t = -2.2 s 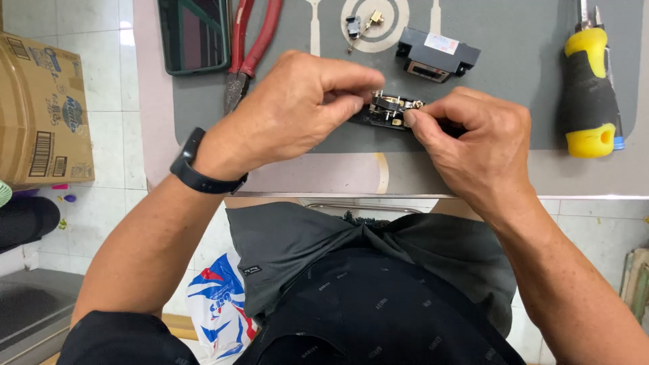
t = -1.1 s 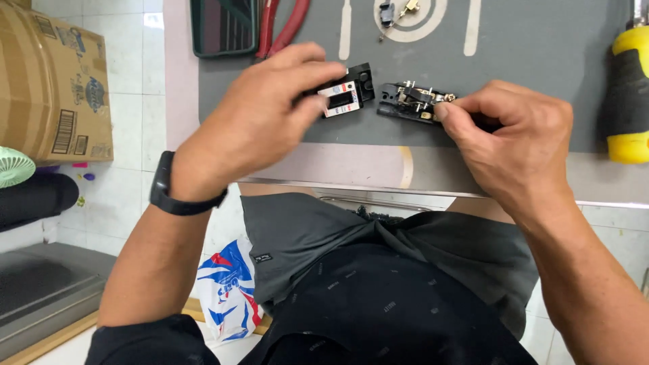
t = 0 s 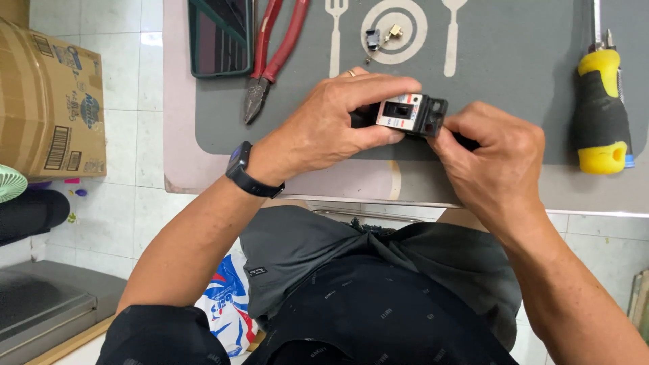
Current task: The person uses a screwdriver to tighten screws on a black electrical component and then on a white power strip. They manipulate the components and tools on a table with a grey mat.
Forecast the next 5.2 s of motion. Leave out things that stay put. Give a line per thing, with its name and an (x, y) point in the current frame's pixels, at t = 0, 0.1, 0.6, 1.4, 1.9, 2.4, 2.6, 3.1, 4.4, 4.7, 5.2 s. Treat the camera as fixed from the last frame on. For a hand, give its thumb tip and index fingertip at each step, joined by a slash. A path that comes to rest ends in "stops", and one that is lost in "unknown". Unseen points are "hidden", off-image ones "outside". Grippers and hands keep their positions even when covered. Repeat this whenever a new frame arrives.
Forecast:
black circuit breaker cover with white label: (408, 114) (408, 113) (408, 119) (411, 117) (416, 122) (403, 126) (410, 122) (403, 133) (348, 118) (347, 120) (327, 78)
black circuit breaker base: (414, 134) (415, 134) (418, 136) (421, 133) (431, 139) (411, 142) (426, 136) (426, 145) (370, 104) (371, 109) (340, 68)
small black screwdriver: (456, 139) (460, 140) (468, 149) (489, 118) (496, 117) stops
left hand: (393, 134)/(416, 87) (392, 137)/(418, 93) (394, 125)/(411, 108) (387, 127)/(407, 106) (382, 131)/(384, 115) (392, 152)/(371, 111) (395, 149)/(385, 116) (392, 138)/(393, 122) (319, 173)/(368, 95) (345, 144)/(354, 106) (325, 95)/(321, 55)
right hand: (432, 118)/(440, 141) (435, 119)/(440, 139) (441, 132)/(433, 129) (497, 109)/(488, 105) (424, 133)/(444, 109) (407, 162)/(439, 92) (419, 138)/(438, 113) (422, 154)/(420, 116) (333, 147)/(383, 116) (342, 137)/(377, 112) (333, 117)/(361, 84)

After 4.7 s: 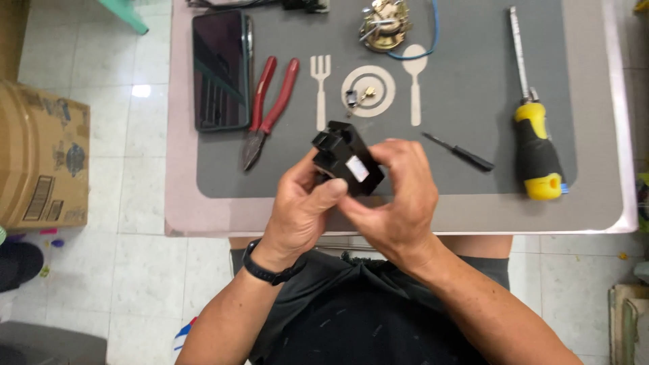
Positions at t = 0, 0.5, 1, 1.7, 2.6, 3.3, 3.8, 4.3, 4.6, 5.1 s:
black circuit breaker cover with white label: (343, 162) (326, 130) (297, 81) (330, 92) (328, 87) (325, 84) stops
black circuit breaker base: (362, 153) (337, 123) (314, 94) (344, 98) (342, 94) (339, 91) stops
small metal screw: hidden hidden hidden hidden outside (387, 1) (460, 96) stops
left hand: (343, 182)/(348, 150) (326, 144)/(318, 111) (314, 98)/(304, 62) (341, 104)/(338, 79) (338, 101)/(337, 76) (336, 95)/(336, 73) stops
right hand: (340, 177)/(368, 156) (334, 161)/(354, 136) (468, 32)/(468, 24) outside outside outside/(409, 0) (454, 32)/(451, 32) (393, 2)/(400, 14) (400, 0)/(404, 8) (397, 4)/(403, 8)

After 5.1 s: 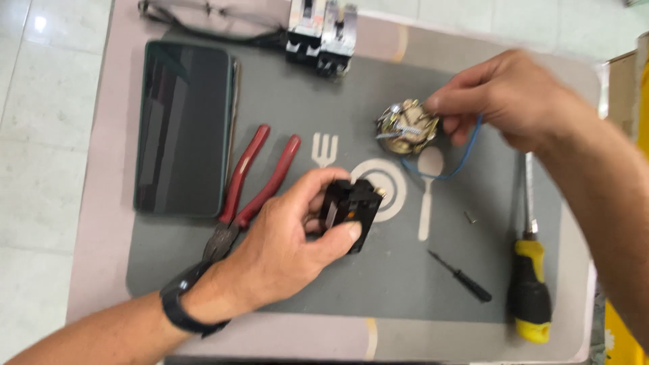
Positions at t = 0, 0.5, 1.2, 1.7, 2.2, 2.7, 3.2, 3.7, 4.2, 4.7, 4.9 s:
black circuit breaker cover with white label: (336, 205) (328, 211) (343, 247) (370, 288) (365, 281) (373, 333) (361, 325) (367, 326) (352, 310) (356, 312) (359, 312)
black circuit breaker base: (356, 217) (347, 219) (365, 261) (385, 300) (379, 292) (398, 345) (383, 337) (388, 336) (379, 320) stops
small metal screw: (471, 217) (471, 217) (471, 217) (471, 217) (471, 217) (443, 277) outside (406, 359) (409, 352) (397, 354) (396, 349)
small metal screw: (424, 105) (412, 146) (389, 229) (382, 239) (377, 247) (394, 294) (377, 287) (385, 293) (370, 271) (375, 278) (380, 279)
left hand: (352, 228)/(354, 190) (345, 226)/(354, 187) (367, 272)/(363, 222) (387, 315)/(376, 265) (385, 310)/(374, 263) outside/(383, 297) (381, 357)/(371, 295) (392, 359)/(376, 297) (379, 340)/(368, 280) (382, 346)/(367, 282) (385, 346)/(369, 282)
right hand: (428, 106)/(432, 110) (537, 136)/(537, 153) (395, 250)/(393, 246) (424, 326)/(426, 330) (404, 362)/(408, 312) (494, 238)/(493, 248) outside (396, 357)/outside (414, 359)/(417, 364) outside/(399, 355) (402, 363)/(397, 351)

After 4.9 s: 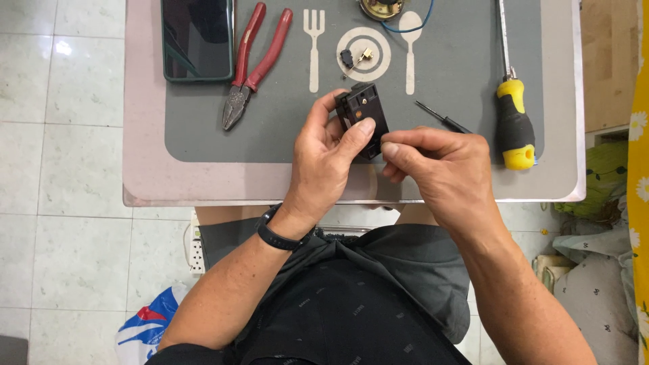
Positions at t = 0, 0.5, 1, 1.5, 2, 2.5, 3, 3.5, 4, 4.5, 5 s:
black circuit breaker cover with white label: (346, 113) (348, 115) (339, 118) (335, 110) (327, 108) (331, 111) (330, 109) (336, 114) stops
black circuit breaker base: (366, 120) (368, 124) (358, 124) (356, 121) (350, 115) (354, 117) stops
small black screwdriver: (447, 121) (447, 121) (447, 121) (447, 121) (438, 129) (415, 161) (414, 159) (410, 150) (415, 161) (412, 157) (413, 155)
small metal screw: (381, 146) (378, 145) (374, 144) (371, 143) (365, 136) (369, 138) (368, 138) (373, 141) (371, 143) hidden hidden
small metal screw: (364, 100) (364, 102) (348, 107) (345, 101) (338, 97) (345, 100) (345, 100) (352, 103) stops
left hand: (367, 126)/(353, 96) (366, 124)/(353, 99) (356, 128)/(340, 100) (356, 123)/(343, 99) (348, 119)/(333, 94) (353, 123)/(336, 94) (354, 123)/(336, 94) (360, 126)/(340, 96) stops
right hand: (384, 147)/(381, 143) (385, 147)/(391, 130) (378, 153)/(374, 155) (393, 133)/(395, 123) (445, 139)/(444, 139) (418, 157)/(422, 169) (418, 154)/(420, 168) (401, 159)/(419, 138) (400, 153)/(436, 175) (411, 153)/(429, 164) (409, 163)/(428, 147)

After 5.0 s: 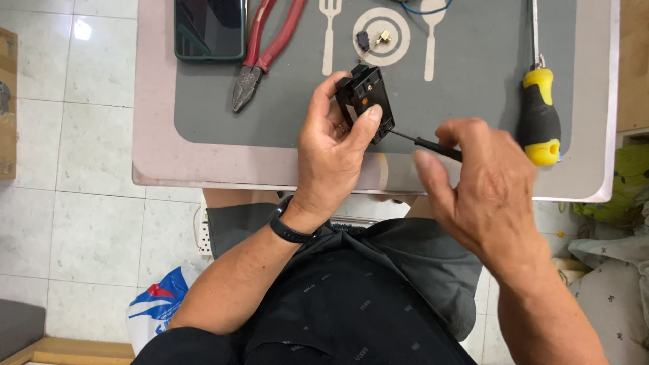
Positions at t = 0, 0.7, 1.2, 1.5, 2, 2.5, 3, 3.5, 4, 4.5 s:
black circuit breaker cover with white label: (347, 101) (353, 104) (354, 103) (355, 104) (359, 106) (361, 107) (360, 108) (359, 107) (368, 111) (369, 112)
black circuit breaker base: (370, 105) (376, 107) (378, 107) (378, 108) (382, 112) (384, 113) (383, 113) (383, 113) (391, 115) (392, 116)
small black screwdriver: (428, 145) (427, 148) (429, 146) (436, 148) (432, 121) (435, 119) (439, 122) (437, 121) (449, 118) (445, 125)
small metal screw: (369, 87) (375, 92) (376, 92) (376, 93) (381, 95) (383, 95) (381, 93) (382, 94) (393, 101) (393, 101)
left hand: (376, 113)/(351, 77) (381, 117)/(357, 79) (381, 116)/(357, 80) (383, 118)/(357, 80) (386, 120)/(363, 80) (388, 119)/(367, 81) (385, 119)/(368, 80) (385, 119)/(368, 81) (393, 123)/(378, 82) (395, 125)/(376, 83)
right hand: (423, 154)/(444, 138) (427, 147)/(440, 151) (416, 150)/(438, 138) (426, 144)/(442, 154) (428, 121)/(439, 125) (430, 116)/(443, 124) (438, 120)/(446, 130) (434, 121)/(446, 126) (442, 113)/(461, 130) (448, 128)/(456, 130)

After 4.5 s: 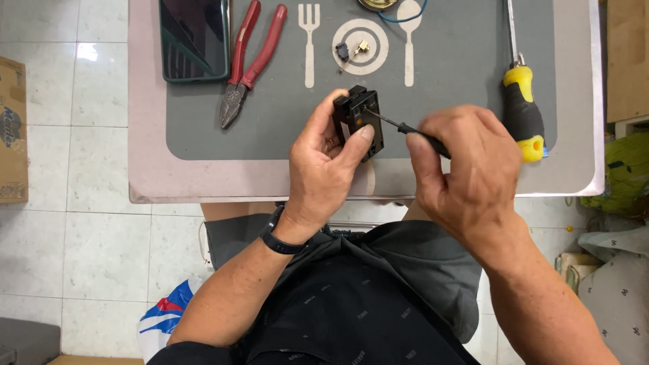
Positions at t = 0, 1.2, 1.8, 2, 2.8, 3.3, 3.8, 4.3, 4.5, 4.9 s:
black circuit breaker cover with white label: (344, 121) (344, 121) (343, 119) (340, 118) (349, 121) (345, 122) (330, 116) (337, 119) (339, 117) (317, 91)
black circuit breaker base: (366, 124) (366, 122) (366, 120) (363, 120) (369, 121) (365, 123) (352, 118) (358, 123) (359, 121) (334, 85)
small black screwdriver: (411, 131) (410, 132) (408, 127) (407, 124) (413, 132) (414, 130) (411, 171) (401, 162) (404, 158) (432, 136)
left hand: (368, 132)/(349, 92) (368, 131)/(350, 94) (367, 130)/(347, 92) (365, 129)/(345, 91) (369, 136)/(348, 94) (367, 132)/(347, 92) (352, 123)/(336, 87) (358, 128)/(341, 88) (361, 127)/(341, 86) (335, 108)/(307, 35)
right hand: (415, 133)/(425, 135) (411, 132)/(429, 145) (415, 124)/(420, 134) (407, 129)/(427, 125) (420, 135)/(430, 131) (425, 126)/(431, 142) (418, 171)/(427, 175) (396, 164)/(411, 169) (400, 153)/(420, 169) (440, 137)/(444, 139)

